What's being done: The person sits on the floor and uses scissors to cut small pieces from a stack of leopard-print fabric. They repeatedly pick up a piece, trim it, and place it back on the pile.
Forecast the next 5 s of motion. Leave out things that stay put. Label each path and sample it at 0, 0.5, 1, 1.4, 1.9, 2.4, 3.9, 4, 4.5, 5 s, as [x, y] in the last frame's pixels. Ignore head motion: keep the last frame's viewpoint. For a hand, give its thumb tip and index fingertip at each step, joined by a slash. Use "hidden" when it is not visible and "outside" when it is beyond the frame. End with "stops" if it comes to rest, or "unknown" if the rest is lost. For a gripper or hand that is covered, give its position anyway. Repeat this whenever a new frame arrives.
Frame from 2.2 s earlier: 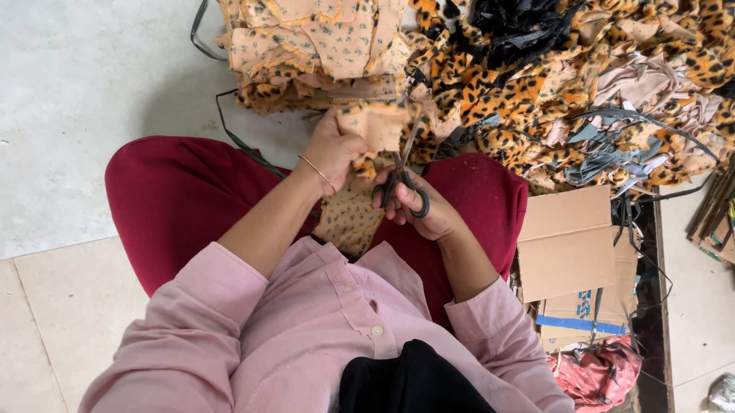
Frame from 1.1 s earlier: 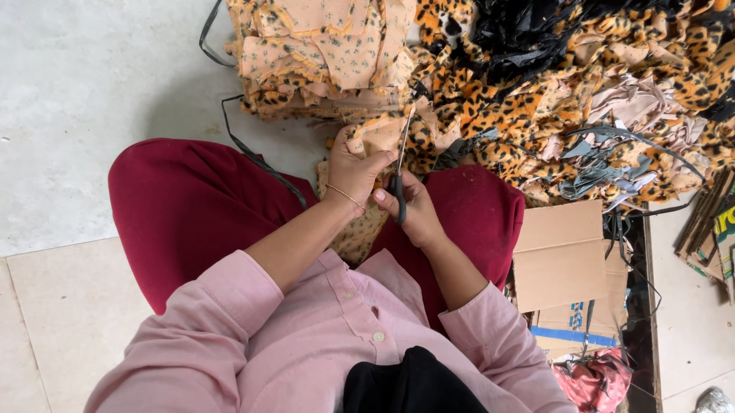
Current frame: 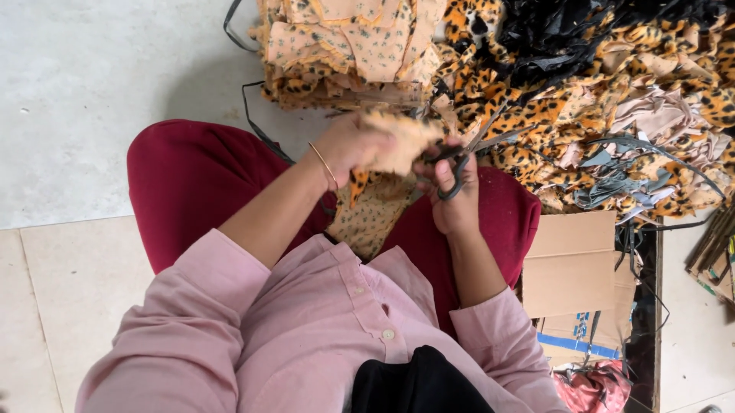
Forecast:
black-handled scissors: [467, 150] [494, 46] outside outside [525, 66] [546, 93] [507, 118] [502, 117] [499, 115] [527, 109]
wide tan-backed leopard fabric piece: [400, 140] [396, 87] outside outside hidden hidden hidden hidden hidden hidden
small tan-backed leopard fabric piece: hidden hidden hidden hidden hidden [468, 125] [469, 120] [470, 121] [467, 123] [477, 105]
left hand: [402, 143]/[392, 125] [371, 98]/[371, 47] outside outside [467, 82]/[472, 79] [471, 116]/[471, 120] [490, 103]/[494, 98] [494, 102]/[493, 93] [487, 109]/[483, 102] [499, 82]/[489, 74]
right hand: [441, 161]/[450, 142] [444, 65]/[486, 47] outside outside [495, 86]/[521, 69] [515, 103]/[536, 91] [490, 138]/[487, 138] [478, 139]/[484, 135] [473, 135]/[477, 130] [494, 122]/[504, 99]

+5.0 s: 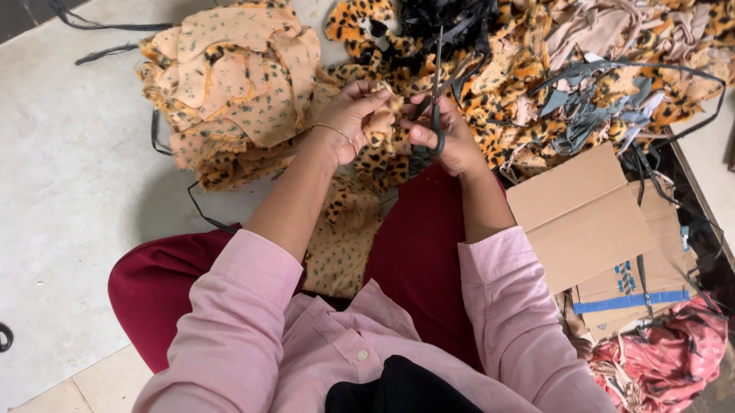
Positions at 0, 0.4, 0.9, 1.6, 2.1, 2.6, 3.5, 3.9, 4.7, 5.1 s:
black-handled scissors: [435, 101] [410, 107] [360, 100] [302, 36] [251, 39] [337, 59] [437, 57] [440, 51] [426, 147] [418, 136]
small tan-backed leopard fabric piece: [385, 119] [365, 117] [303, 113] [191, 90] [106, 69] hidden hidden hidden hidden hidden
curved tan-backed leopard fabric piece: hidden hidden hidden hidden hidden hidden hidden [377, 136] [384, 83] [373, 67]
pointed tan fabric offcut: hidden hidden hidden hidden hidden hidden hidden hidden [423, 72] [422, 55]
left hand: [393, 90]/[382, 86] [360, 84]/[352, 87] [272, 66]/[276, 73] [170, 86]/[139, 76] [56, 53]/[50, 70] [208, 109]/[207, 97] [394, 163]/[382, 140] [351, 145]/[367, 130] [357, 78]/[367, 57] [355, 53]/[331, 48]
right hand: [406, 130]/[413, 99] [382, 151]/[392, 121] [343, 122]/[342, 108] [275, 70]/[283, 39] [221, 72]/[229, 33] [310, 74]/[328, 46] [403, 66]/[414, 64] [408, 64]/[416, 59] [404, 183]/[407, 159] [401, 174]/[399, 154]

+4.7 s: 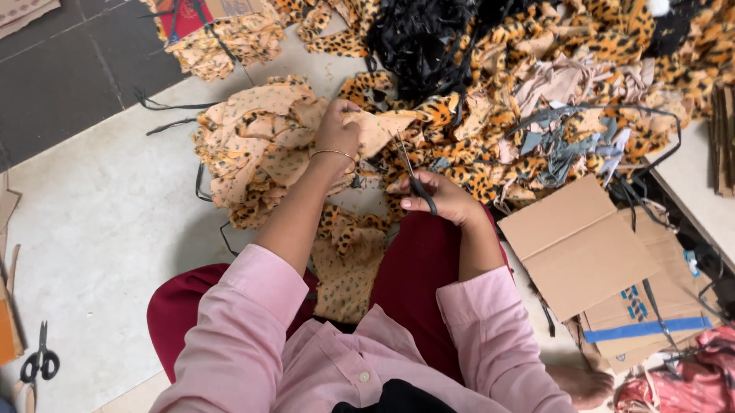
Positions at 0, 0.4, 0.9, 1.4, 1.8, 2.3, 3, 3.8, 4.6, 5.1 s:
black-handled scissors: [411, 176] [405, 168] [400, 164] [399, 163] [396, 165] [395, 169] [386, 168] [401, 152] [358, 189] [376, 175]
curved tan-backed leopard fabric piece: [374, 128] [368, 119] [371, 134] [369, 137] [364, 141] [360, 148] [363, 159] [356, 163] [315, 81] [363, 89]
pointed tan fabric offcut: [404, 118] [407, 108] [408, 114] [409, 130] [405, 129] [401, 133] [401, 135] hidden hidden hidden
left hand: [352, 126]/[360, 110] [352, 109]/[335, 108] [385, 136]/[361, 138] [380, 156]/[362, 148] [384, 161]/[370, 154] [375, 170]/[365, 160] [377, 185]/[365, 175] [366, 172]/[352, 171] [316, 78]/[317, 78] [366, 102]/[372, 128]
right hand: [394, 205]/[397, 187] [392, 199]/[391, 184] [389, 190]/[388, 175] [388, 190]/[388, 178] [386, 191]/[389, 183] [384, 197]/[390, 185] [377, 200]/[384, 189] [378, 172]/[382, 162] [350, 221]/[339, 210] [375, 202]/[356, 195]

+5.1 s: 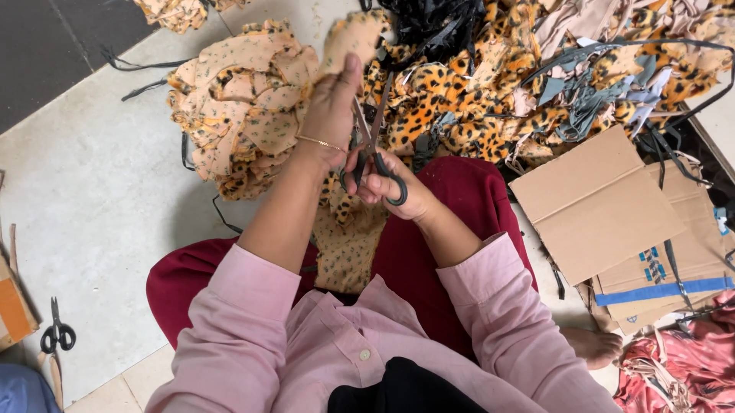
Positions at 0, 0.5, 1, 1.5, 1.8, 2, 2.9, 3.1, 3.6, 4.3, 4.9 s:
black-handled scissors: [371, 147] [389, 129] [381, 133] [409, 114] [379, 116] [381, 124] [379, 125] [377, 125] [373, 126] [373, 127] [365, 136]
curved tan-backed leopard fabric piece: [351, 41] [365, 87] [359, 103] [282, 112] [261, 89] [271, 39] [204, 97] hidden hidden hidden hidden
left hand: [355, 58]/[366, 89] [378, 96]/[372, 138] [369, 115]/[375, 160] [294, 109]/[304, 140] [261, 104]/[260, 105] [272, 46]/[266, 51] [230, 74]/[200, 47] [224, 79]/[200, 56] [217, 108]/[197, 79] [234, 97]/[241, 76] [262, 112]/[234, 107]
right hand: [369, 180]/[349, 171] [415, 139]/[366, 155] [407, 142]/[369, 159] [426, 115]/[394, 126] [377, 121]/[366, 134] [373, 126]/[367, 139] [367, 129]/[365, 138] [365, 131]/[366, 139] [359, 133]/[362, 144] [357, 135]/[362, 144] [344, 153]/[354, 149]

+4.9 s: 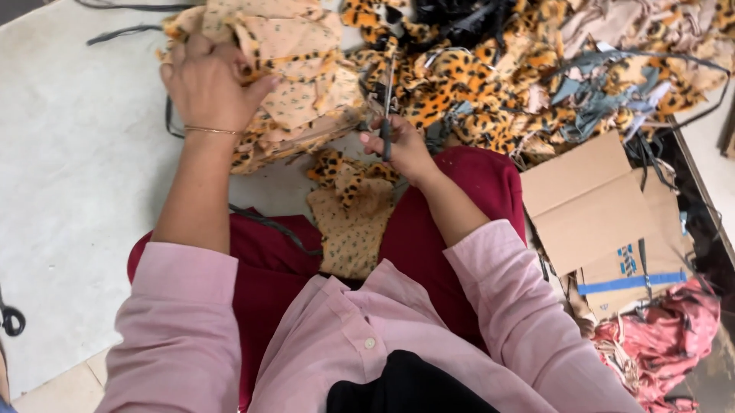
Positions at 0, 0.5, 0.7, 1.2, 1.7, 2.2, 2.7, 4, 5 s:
black-handled scissors: [386, 118] [414, 105] [455, 88] [469, 90] [508, 72] [427, 97] [416, 90] [429, 80] [422, 85]
orange leopard fabric strip: hidden hidden hidden [429, 95] [454, 47] outside [401, 68] [370, 69] [314, 51]
left hand: [276, 78]/[244, 69] [253, 66]/[243, 61] [315, 62]/[307, 48] [424, 123]/[425, 99] [435, 60]/[443, 48] [364, 8]/outside [389, 76]/[387, 59] [363, 62]/[348, 55] [314, 53]/[325, 27]
right hand: [363, 134]/[371, 130] [386, 116]/[401, 112] [426, 88]/[449, 83] [452, 75]/[447, 87] [489, 70]/[484, 64] [412, 125]/[409, 123] [408, 111]/[391, 107] [413, 91]/[415, 103] [396, 110]/[407, 96]

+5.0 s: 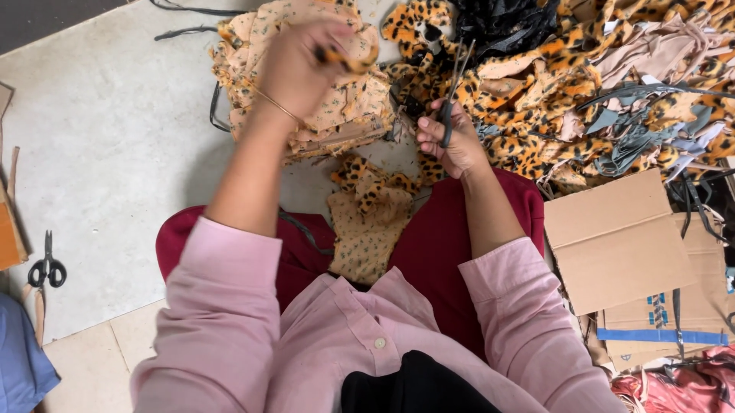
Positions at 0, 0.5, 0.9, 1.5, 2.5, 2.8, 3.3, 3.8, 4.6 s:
black-handled scissors: [449, 99] [452, 98] [451, 98] [452, 99] [469, 100] [506, 105] [471, 93] [424, 139] [420, 121]
orange leopard fabric strip: [345, 57] [247, 39] [239, 38] hidden hidden hidden hidden hidden hidden
long narrow leopard fabric strip: hidden hidden hidden hidden hidden [457, 92] [442, 93] [448, 57] hidden
left hand: [345, 59]/[357, 36] [225, 31]/[242, 41] [211, 36]/[227, 30] [236, 46]/[239, 23] [326, 58]/outside [443, 111]/[453, 116] [433, 87]/[443, 82] [397, 69]/[398, 52] [303, 28]/[309, 31]
right hand: [420, 120]/[433, 108] [422, 117]/[437, 107] [422, 117]/[436, 106] [422, 116]/[437, 106] [437, 108]/[460, 111] [475, 94]/[491, 102] [440, 100]/[450, 91] [411, 169]/[407, 163] [400, 144]/[408, 147]

